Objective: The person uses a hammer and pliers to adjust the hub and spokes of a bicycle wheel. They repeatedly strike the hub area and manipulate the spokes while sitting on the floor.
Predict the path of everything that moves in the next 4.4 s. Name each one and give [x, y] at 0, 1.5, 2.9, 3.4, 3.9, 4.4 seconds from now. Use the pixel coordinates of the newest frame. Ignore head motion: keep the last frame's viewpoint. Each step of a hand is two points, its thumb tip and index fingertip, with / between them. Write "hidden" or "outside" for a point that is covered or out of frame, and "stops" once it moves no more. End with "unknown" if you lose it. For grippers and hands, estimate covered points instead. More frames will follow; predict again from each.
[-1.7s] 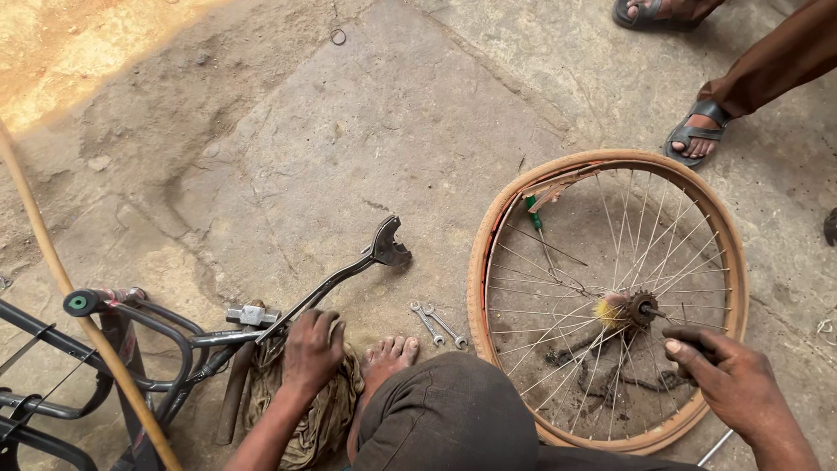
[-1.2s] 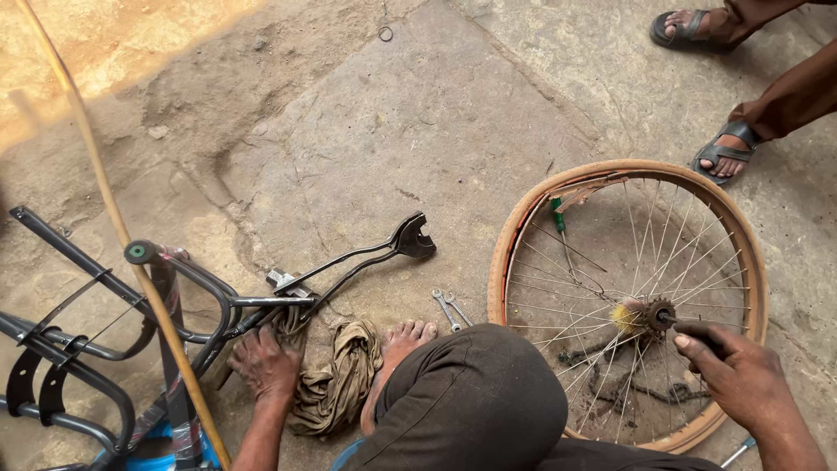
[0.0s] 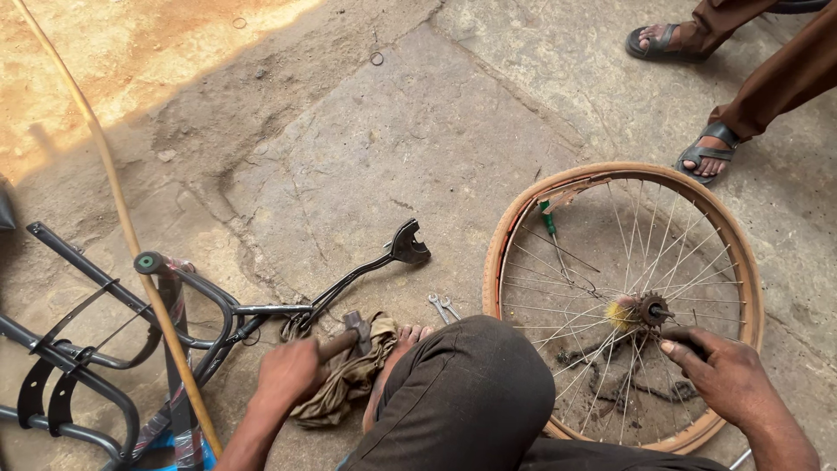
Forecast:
long-handled metal pliers with curved plate jaws: [369, 267] [376, 267] [413, 244] [412, 244] [417, 239] [424, 242]
small sledgehammer with wooden handle: [335, 345] [461, 255] stops
left hand: [315, 364]/[311, 358] [394, 247]/[382, 261] [437, 238]/[422, 243] [439, 239]/[422, 246] [440, 231]/[425, 244] [431, 227]/[430, 247]
right hand: [664, 349]/[666, 342] [700, 303]/[706, 295] [720, 335]/[729, 330] [757, 321]/[777, 314] [827, 264]/[796, 266] outside

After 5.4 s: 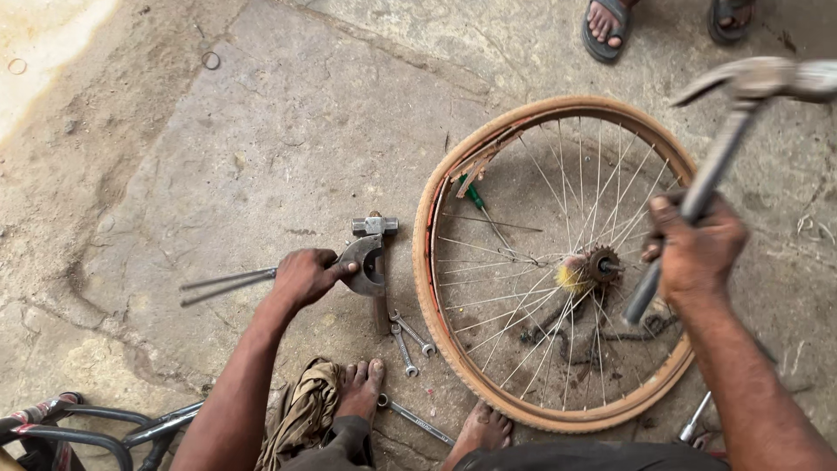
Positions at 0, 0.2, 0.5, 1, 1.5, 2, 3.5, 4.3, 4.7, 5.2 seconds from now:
long-handled metal pliers with curved plate jaws: [327, 268] [323, 264] [329, 253] [336, 252] [335, 251] [334, 252] [334, 258] [326, 262] [344, 225] [433, 293]
claw hammer with steel handle: [713, 170] [604, 222] [458, 282] [429, 285] [443, 266] [399, 259] [440, 245] [416, 305] [417, 334] [417, 334]
left hand: [355, 269]/[330, 284] [355, 262]/[328, 275] [363, 247]/[336, 263] [370, 250]/[347, 256] [370, 249]/[345, 256] [370, 248]/[342, 257] [371, 247]/[344, 263] [365, 267]/[339, 271] [380, 243]/[346, 229] [438, 282]/[442, 264]
right hand: [659, 197]/[662, 199] [565, 268]/[574, 262] [470, 320]/[475, 301] [420, 294]/[436, 269] [437, 271]/[451, 252] [398, 268]/[408, 253] [427, 272]/[447, 243] [414, 301]/[428, 292] [435, 266]/[445, 217] [490, 358]/[512, 296]

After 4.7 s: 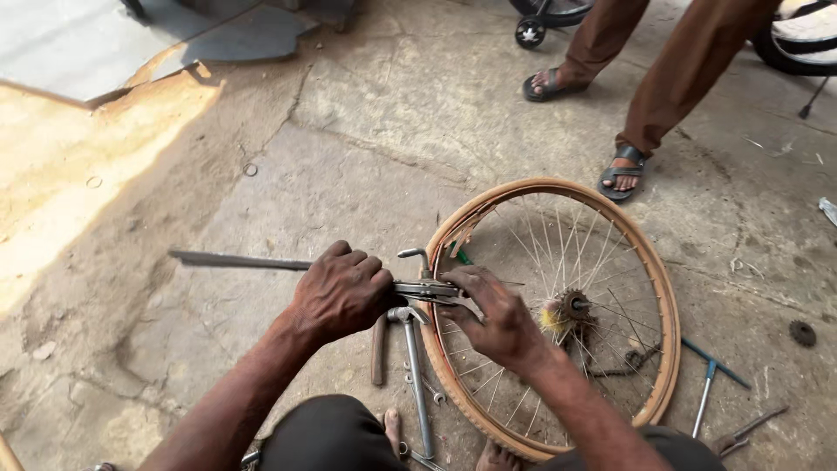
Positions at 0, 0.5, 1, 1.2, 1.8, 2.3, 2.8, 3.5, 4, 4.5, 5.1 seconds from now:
long-handled metal pliers with curved plate jaws: [373, 283] [443, 321] [481, 332] [490, 338] [497, 323] [503, 326] [502, 325] [489, 321] [503, 305] [508, 326] [503, 323]
left hand: [399, 296]/[373, 287] [445, 321]/[446, 307] [500, 357]/[481, 339] [500, 356]/[489, 346] [493, 322]/[491, 314] [502, 336]/[494, 326] [521, 348]/[492, 331] [494, 332]/[484, 316] [507, 318]/[505, 323] [507, 334]/[511, 309] [490, 323]/[506, 298]
right hand: [442, 308]/[446, 271] [488, 354]/[496, 307] [526, 350]/[531, 318] [542, 348]/[543, 315] [545, 360]/[557, 303] [558, 344]/[554, 300] [593, 301]/[575, 283] [560, 285]/[546, 287] [581, 315]/[567, 280] [549, 342]/[554, 302] [546, 335]/[549, 295]

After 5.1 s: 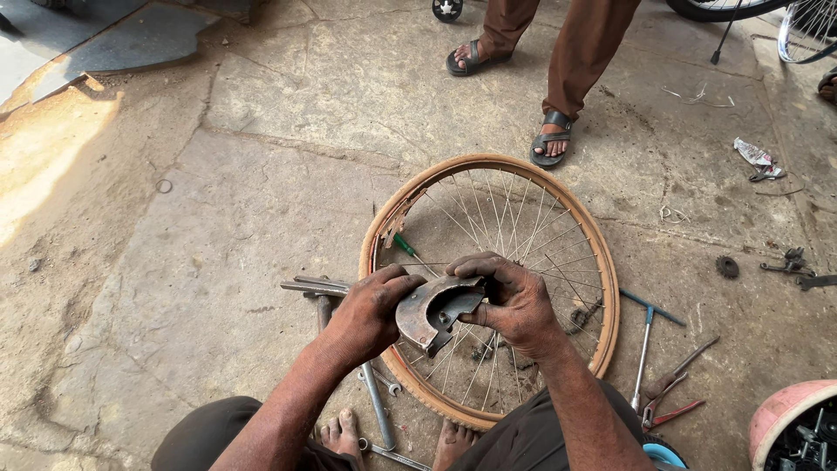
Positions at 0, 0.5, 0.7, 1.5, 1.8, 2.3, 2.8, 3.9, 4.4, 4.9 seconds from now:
long-handled metal pliers with curved plate jaws: [421, 309] [419, 309] [419, 310] [417, 266] [410, 279] [288, 215] [259, 378] [274, 380] stops
claw hammer with steel handle: [369, 374] [369, 374] [369, 374] [369, 374] [369, 374] [369, 374] [371, 354] [311, 352] stops
left hand: [412, 310]/[424, 282] [413, 314]/[426, 283] [417, 314]/[426, 284] [422, 297]/[416, 292] [415, 287]/[411, 312] [291, 233]/[281, 246] [272, 378]/[263, 388] [290, 413]/[289, 431] [285, 407]/[282, 424] [286, 410]/[284, 426]
right hand: [461, 314]/[459, 274] [460, 315]/[459, 276] [459, 315]/[460, 274] [463, 274]/[464, 257] [478, 243]/[466, 250] [410, 315]/[410, 312] [385, 407]/[389, 373] [332, 372]/[335, 355] [325, 367]/[329, 348] [333, 365]/[329, 337]

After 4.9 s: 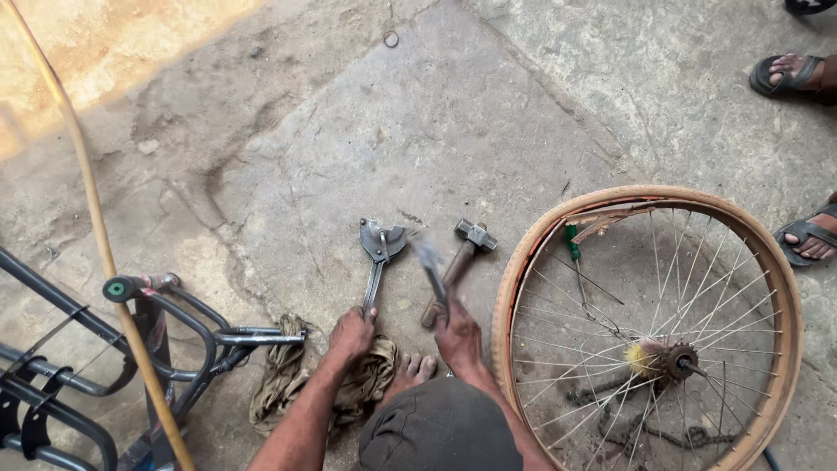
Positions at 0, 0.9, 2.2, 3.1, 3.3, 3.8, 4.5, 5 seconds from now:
long-handled metal pliers with curved plate jaws: [375, 275] [374, 271] [372, 259] [761, 388] [714, 366] [691, 340] [677, 313] [675, 323]
claw hammer with steel handle: [435, 281] [442, 247] [453, 272] [505, 309] stops
left hand: [375, 307]/[363, 315] [376, 309]/[364, 320] [373, 290]/[359, 300] [651, 369]/[621, 354] [661, 374]/[619, 337] [660, 355]/[594, 336] [634, 316]/[586, 307] [626, 341]/[597, 320]
right hand: [440, 304]/[449, 276] [442, 270]/[452, 271] [450, 293]/[451, 287] outside outside outside/[787, 322] outside/[806, 283] [830, 342]/[753, 301]

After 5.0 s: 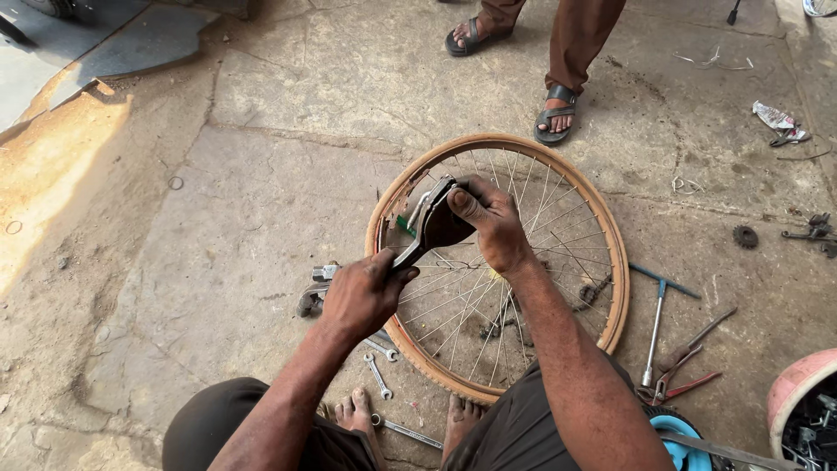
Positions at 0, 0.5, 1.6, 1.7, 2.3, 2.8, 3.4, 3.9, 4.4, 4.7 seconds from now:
long-handled metal pliers with curved plate jaws: [418, 242] [429, 246] [413, 256] [417, 259] [373, 266] [381, 266] [386, 252] [293, 285] [275, 302] [266, 311]
left hand: [415, 274]/[395, 274] [422, 272]/[400, 283] [394, 252]/[407, 281] [392, 257]/[406, 283] [352, 250]/[388, 258] [348, 242]/[394, 260] [357, 234]/[392, 262] [343, 267]/[312, 284] [260, 281]/[236, 295] [390, 271]/[378, 264]
right hand: [457, 196]/[443, 199] [456, 199]/[447, 198] [452, 209]/[437, 213] [447, 210]/[433, 212] [569, 152]/[543, 157] [459, 218]/[465, 211] [460, 209]/[459, 171] [598, 151]/[591, 143] [664, 144]/[654, 138] [671, 164]/[668, 156]

